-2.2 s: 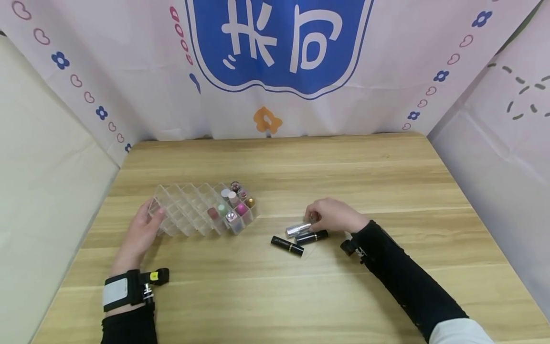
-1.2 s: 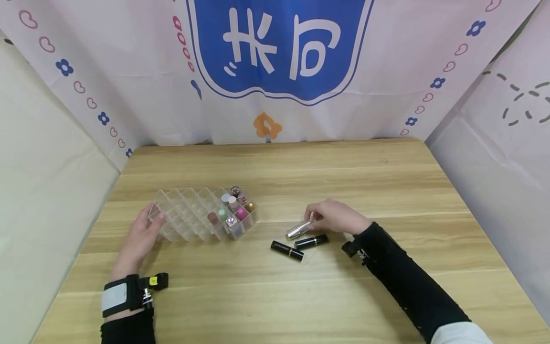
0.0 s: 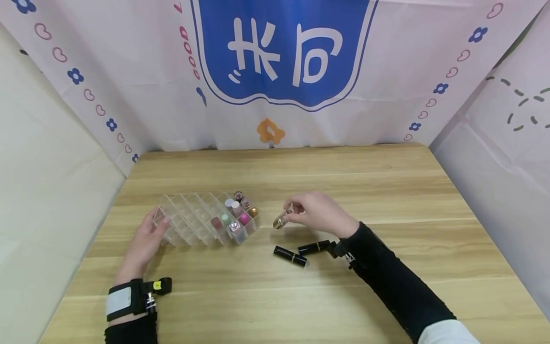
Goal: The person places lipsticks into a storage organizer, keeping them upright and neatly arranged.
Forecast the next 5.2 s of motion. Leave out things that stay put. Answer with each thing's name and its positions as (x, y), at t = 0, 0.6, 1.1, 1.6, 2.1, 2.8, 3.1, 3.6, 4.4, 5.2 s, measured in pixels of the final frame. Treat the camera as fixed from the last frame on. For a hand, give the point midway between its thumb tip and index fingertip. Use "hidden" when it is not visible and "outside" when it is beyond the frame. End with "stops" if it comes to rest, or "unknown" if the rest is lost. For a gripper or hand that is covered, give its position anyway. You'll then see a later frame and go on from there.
silver lipstick: (284, 218) (272, 216) (255, 212) (242, 209) (233, 204) (225, 201) (225, 203) (224, 205) (222, 206) (220, 207)
right hand: (277, 217) (261, 212) (243, 210) (231, 204) (221, 199) (212, 197) (213, 200) (212, 203) (208, 206) (204, 206)

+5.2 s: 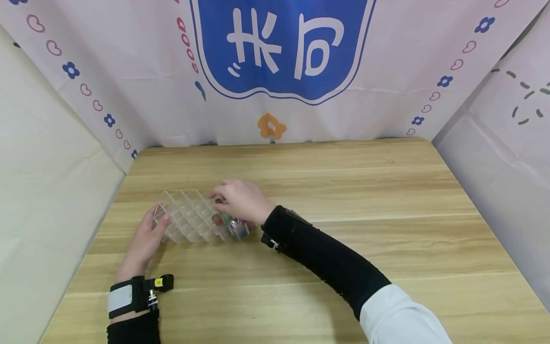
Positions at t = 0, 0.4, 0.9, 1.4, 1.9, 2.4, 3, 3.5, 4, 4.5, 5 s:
right hand: (205, 203) (205, 205) (207, 206) (209, 204) (223, 202) (244, 207) (267, 215) (288, 223) (305, 237) (312, 246) (311, 244)

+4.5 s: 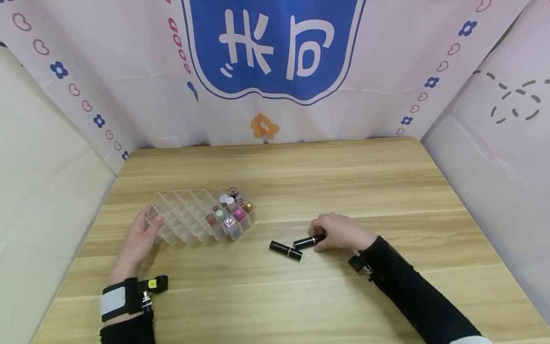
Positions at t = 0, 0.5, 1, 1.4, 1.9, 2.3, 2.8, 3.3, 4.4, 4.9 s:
black lipstick with gold band: (309, 242) (309, 240) (309, 236) (309, 235) (308, 227) (304, 212) (294, 205) (273, 201) (237, 197) (221, 200)
right hand: (305, 245) (304, 243) (304, 238) (304, 235) (302, 226) (294, 212) (283, 204) (264, 198) (227, 193) (212, 195)

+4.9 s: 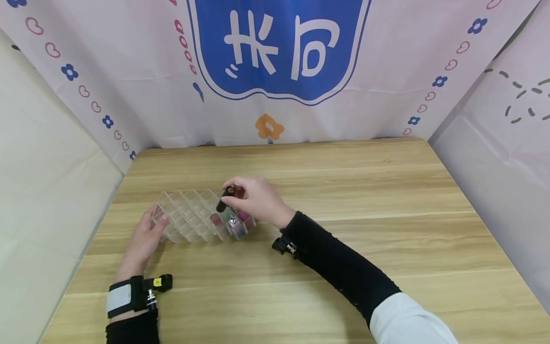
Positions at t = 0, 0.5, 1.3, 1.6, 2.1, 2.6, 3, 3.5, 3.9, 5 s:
black lipstick with gold band: (225, 200) (213, 203) (210, 208) (209, 210) (210, 210) (209, 212) (209, 212) (209, 214) (209, 214) hidden
right hand: (216, 195) (203, 198) (197, 206) (196, 208) (197, 210) stops

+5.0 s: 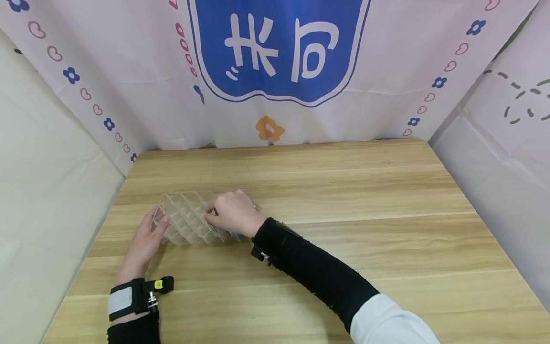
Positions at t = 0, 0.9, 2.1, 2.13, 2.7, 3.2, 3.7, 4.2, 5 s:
right hand: (198, 214) (210, 213) (242, 224) (243, 225) (255, 229) (269, 237) (281, 250) (288, 258) (289, 256)

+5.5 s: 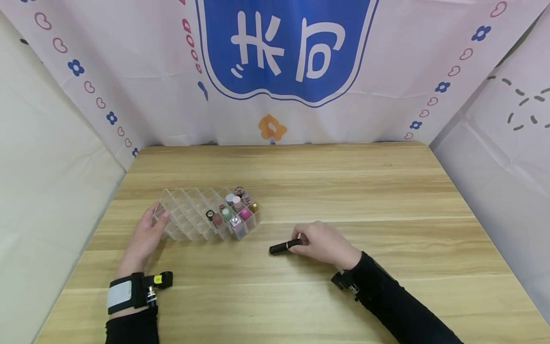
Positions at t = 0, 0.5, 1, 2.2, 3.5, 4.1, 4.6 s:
black lipstick with gold band: (285, 247) (282, 240) (269, 227) (219, 215) (203, 216) stops
right hand: (284, 246) (273, 237) (259, 224) (207, 210) (191, 214) (190, 217) (190, 218)

